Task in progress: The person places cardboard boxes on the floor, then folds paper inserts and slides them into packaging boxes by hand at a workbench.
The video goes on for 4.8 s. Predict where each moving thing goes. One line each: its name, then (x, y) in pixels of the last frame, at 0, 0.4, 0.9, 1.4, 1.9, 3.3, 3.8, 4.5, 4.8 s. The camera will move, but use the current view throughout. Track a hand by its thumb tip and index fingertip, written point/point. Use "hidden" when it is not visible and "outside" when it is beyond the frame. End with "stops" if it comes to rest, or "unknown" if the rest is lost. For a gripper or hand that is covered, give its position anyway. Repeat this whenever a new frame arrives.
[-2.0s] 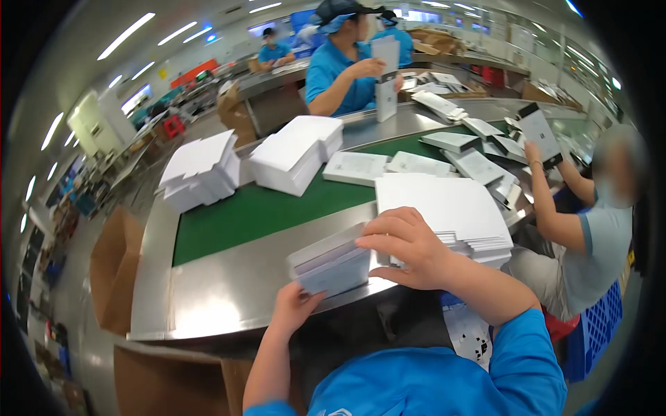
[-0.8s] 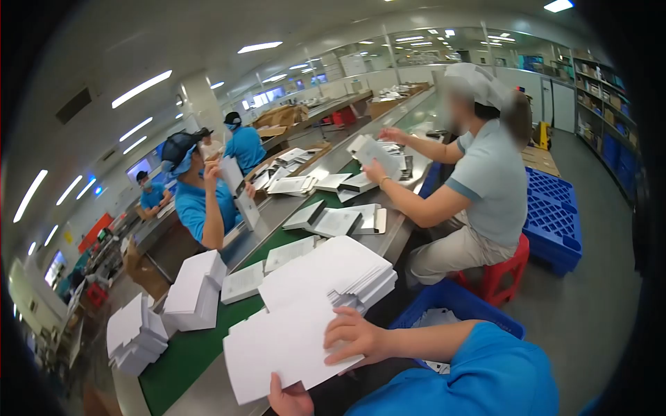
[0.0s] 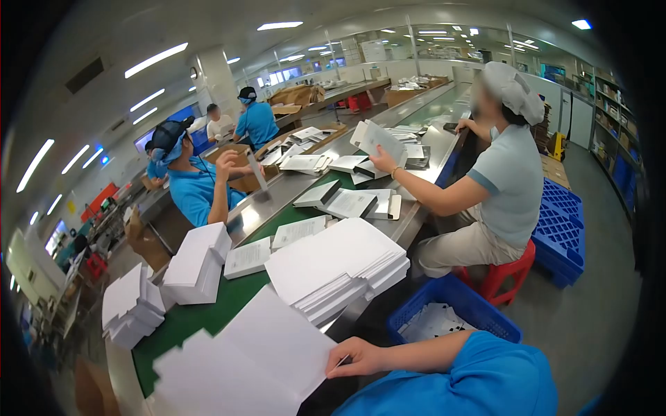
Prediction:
white packaging box: (248, 258) (248, 258) (248, 258) (252, 253) (252, 280) (271, 349) (277, 349) (270, 345) (233, 374)
white paper insert: (245, 364) (272, 361) (319, 364) (334, 250) (329, 248) (213, 297) (210, 298) (216, 342) hidden
left hand: (292, 396)/(268, 378) (297, 397)/(288, 378) (335, 394)/(326, 385) (252, 254)/(244, 246) (265, 258)/(255, 255) (249, 365)/(239, 353) (249, 363)/(240, 351) (254, 364)/(243, 350) (243, 392)/(236, 386)
right hand: (330, 375)/(331, 373) (334, 393)/(313, 381) (326, 355)/(311, 329) (357, 228)/(341, 233) (359, 230)/(341, 233) (226, 274)/(219, 274) (223, 275)/(217, 274) (243, 325)/(238, 322) (283, 327)/(267, 310)

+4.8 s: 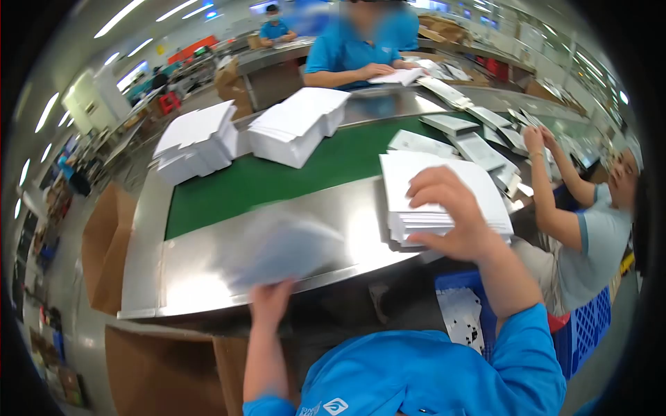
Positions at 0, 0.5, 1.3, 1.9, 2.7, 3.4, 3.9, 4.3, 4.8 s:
white packaging box: (421, 146) (421, 146) (421, 146) (421, 146) (421, 146) (421, 146) (421, 146) (434, 149) (380, 116)
white paper insert: (437, 182) (452, 195) (374, 204) (390, 236) (372, 251) (494, 235) (526, 177) (508, 186) (505, 187)
left hand: (290, 280)/(285, 270) (265, 295)/(262, 280) (330, 239)/(339, 232) (350, 272)/(353, 259) (361, 312)/(370, 280) (444, 269)/(452, 247) (501, 202)/(499, 193) (444, 144)/(436, 136) (367, 108)/(363, 104)
right hand: (415, 237)/(419, 210) (490, 250)/(493, 235) (488, 282)/(486, 234) (431, 295)/(432, 281) (403, 305)/(402, 301) (495, 230)/(495, 198) (537, 188)/(525, 179) (526, 189)/(511, 184) (524, 189)/(507, 182)

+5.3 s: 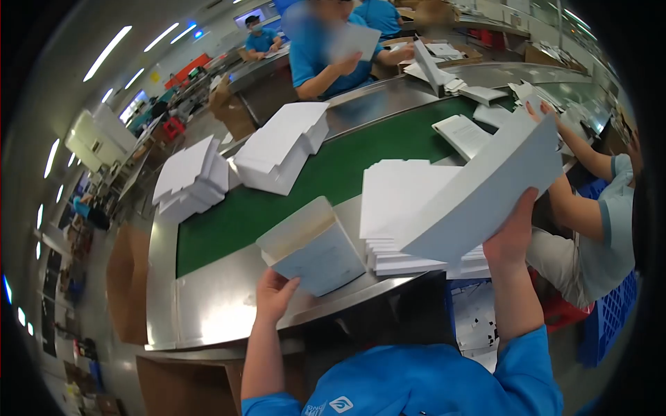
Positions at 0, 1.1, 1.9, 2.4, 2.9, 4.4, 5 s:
white packaging box: (315, 255) (321, 286) (150, 370) hidden hidden hidden hidden
white paper insert: (487, 189) (220, 274) hidden hidden hidden hidden hidden
white paper insert: hidden hidden (425, 211) (436, 214) (444, 218) (332, 248) (316, 268)
left hand: (298, 280)/(289, 261) (298, 300)/(293, 283) (166, 368)/(168, 350) (333, 306)/(336, 293) (411, 285)/(417, 271) (306, 279)/(310, 261) (306, 304)/(298, 279)
right hand: (533, 190)/(505, 164) (252, 236)/(213, 208) (465, 244)/(464, 209) (487, 266)/(491, 243) (497, 277)/(491, 246) (417, 306)/(389, 281) (389, 325)/(383, 286)

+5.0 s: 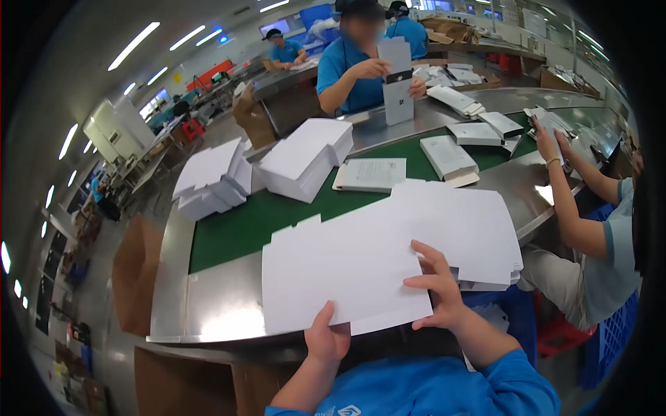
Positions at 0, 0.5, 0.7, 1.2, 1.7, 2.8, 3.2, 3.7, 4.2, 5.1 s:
white packaging box: (371, 175) (371, 175) (371, 175) (371, 175) (371, 175) (358, 172) (312, 244) (346, 291) (345, 290) (336, 288)
white paper insert: (343, 268) (332, 272) (328, 277) (368, 273) (382, 280) (461, 221) (459, 217) (363, 200) (309, 222) (317, 275)
left hand: (331, 303)/(323, 279) (344, 308)/(342, 290) (352, 312)/(344, 297) (366, 323)/(365, 293) (367, 329)/(364, 312) (332, 182)/(327, 185) (277, 260)/(252, 226) (320, 301)/(314, 285) stops
right hand: (412, 322)/(408, 285) (425, 288)/(420, 285) (414, 302)/(419, 301) (413, 314)/(421, 312) (441, 296)/(437, 249) (488, 215)/(474, 207) (488, 215)/(473, 202) (425, 204)/(381, 178) (326, 237)/(322, 221) (345, 280)/(343, 277)

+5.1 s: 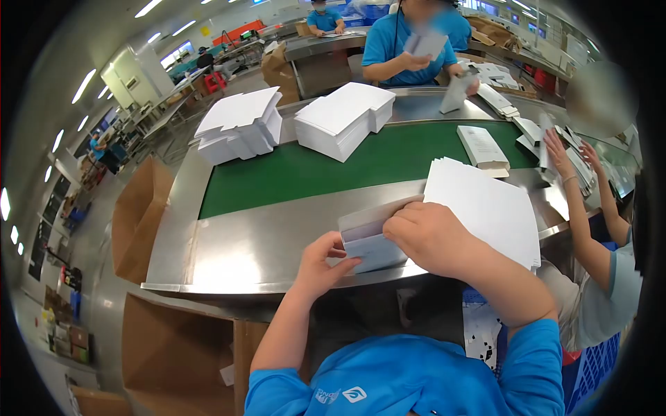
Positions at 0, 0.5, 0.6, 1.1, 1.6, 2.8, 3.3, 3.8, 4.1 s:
white packaging box: (375, 248) (176, 284) (158, 315) hidden hidden hidden hidden hidden hidden
white packaging box: (482, 148) (482, 148) (482, 148) (482, 148) (482, 148) (482, 148) (482, 148) (497, 137) (479, 137)
white paper insert: (484, 208) (485, 206) (482, 211) (492, 214) (461, 227) (397, 219) (471, 259) (523, 223) (527, 223)
left hand: (358, 260)/(354, 241) (193, 303)/(199, 284) (180, 311)/(187, 291) (427, 273)/(436, 263) (411, 247)/(411, 230) (396, 279)/(377, 251) (434, 300)/(430, 273) (498, 163)/(507, 158) (487, 164)/(490, 166)
right hand: (396, 236)/(396, 233) (501, 256)/(509, 222) (520, 263)/(528, 233) (519, 278)/(519, 262) (491, 296)/(498, 276) (446, 294)/(448, 256) (482, 265)/(482, 236) (544, 220)/(527, 214) (543, 225)/(527, 216)

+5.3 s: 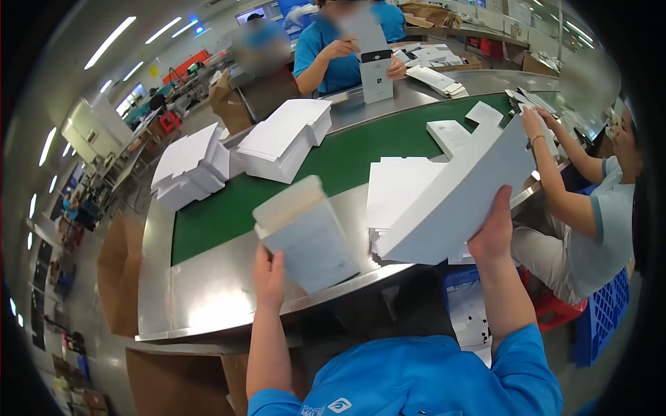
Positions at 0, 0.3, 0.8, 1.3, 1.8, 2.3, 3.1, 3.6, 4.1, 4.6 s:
white packaging box: (307, 239) (334, 274) (336, 266) (336, 265) (320, 259) (174, 384) hidden hidden hidden hidden
white paper insert: (458, 198) (355, 173) (296, 192) (269, 227) (306, 249) hidden hidden hidden hidden hidden
white paper insert: hidden hidden hidden hidden (409, 211) (432, 203) (378, 229) (337, 236) (359, 241) (378, 258)
left hand: (273, 252)/(268, 235) (306, 283)/(300, 265) (304, 278)/(298, 258) (305, 280)/(298, 258) (310, 291)/(305, 275) (173, 351)/(175, 331) (336, 267)/(334, 247) (352, 298)/(347, 272) (360, 288)/(366, 271) (363, 304)/(349, 286)
right hand: (506, 183)/(479, 165) (439, 155)/(386, 125) (314, 183)/(306, 174) (301, 185)/(287, 170) (343, 257)/(334, 242) (485, 256)/(482, 225) (438, 279)/(440, 266) (403, 277)/(407, 276) (391, 299)/(392, 293) (408, 285)/(420, 228)

